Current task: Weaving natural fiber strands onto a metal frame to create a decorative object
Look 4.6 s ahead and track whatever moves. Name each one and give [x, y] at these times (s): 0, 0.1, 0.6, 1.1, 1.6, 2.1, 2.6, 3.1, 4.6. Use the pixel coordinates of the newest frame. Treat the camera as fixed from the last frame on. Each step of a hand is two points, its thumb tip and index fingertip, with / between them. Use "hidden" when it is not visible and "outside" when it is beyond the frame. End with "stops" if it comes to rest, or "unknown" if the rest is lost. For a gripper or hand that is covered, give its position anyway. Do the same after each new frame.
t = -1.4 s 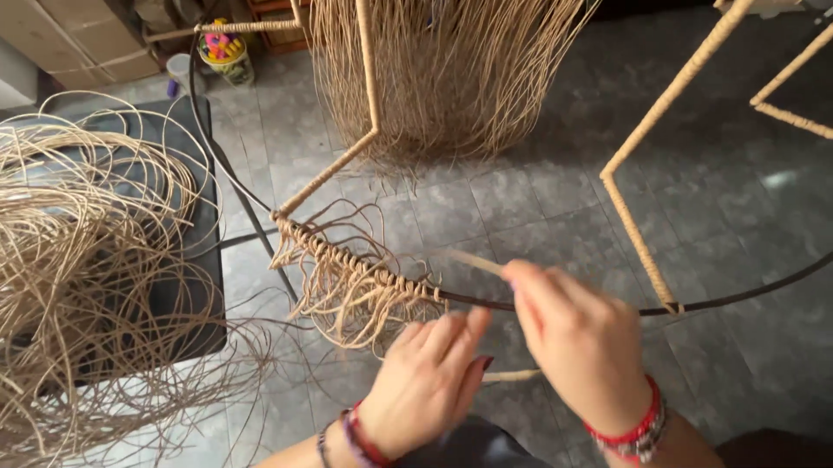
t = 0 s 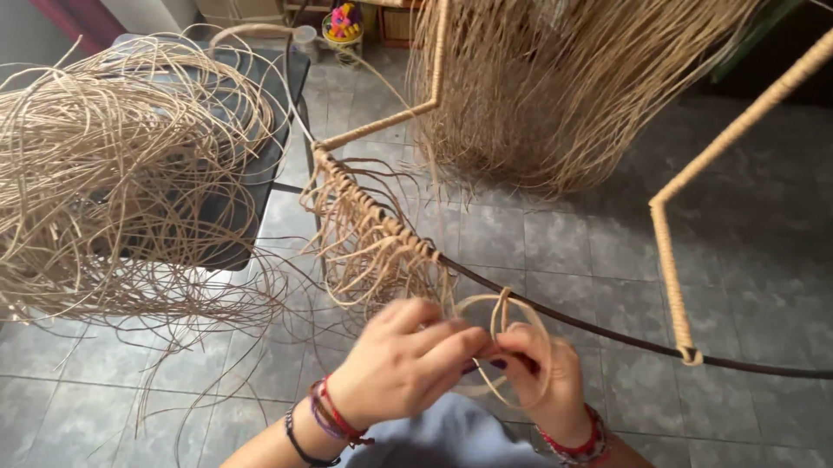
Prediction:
single tan fiber strand: [501, 319] [500, 328] [502, 338] [493, 353] [495, 367] [500, 364] [484, 362] [473, 354] [434, 333]
left hand: [458, 357]/[469, 350] [425, 342]/[407, 353] [449, 292]/[472, 271] [388, 283]/[411, 272] [371, 267]/[374, 262] [448, 310]/[484, 295] [436, 344]/[479, 331] [442, 283]/[461, 320] [364, 370]/[384, 407]
right hand: [497, 349]/[492, 353] [507, 341]/[500, 356] [502, 350]/[492, 353] [504, 360]/[500, 364] [510, 368]/[503, 369] [511, 360]/[502, 369] [501, 369]/[487, 364] [488, 393]/[501, 377] [447, 388]/[456, 365]

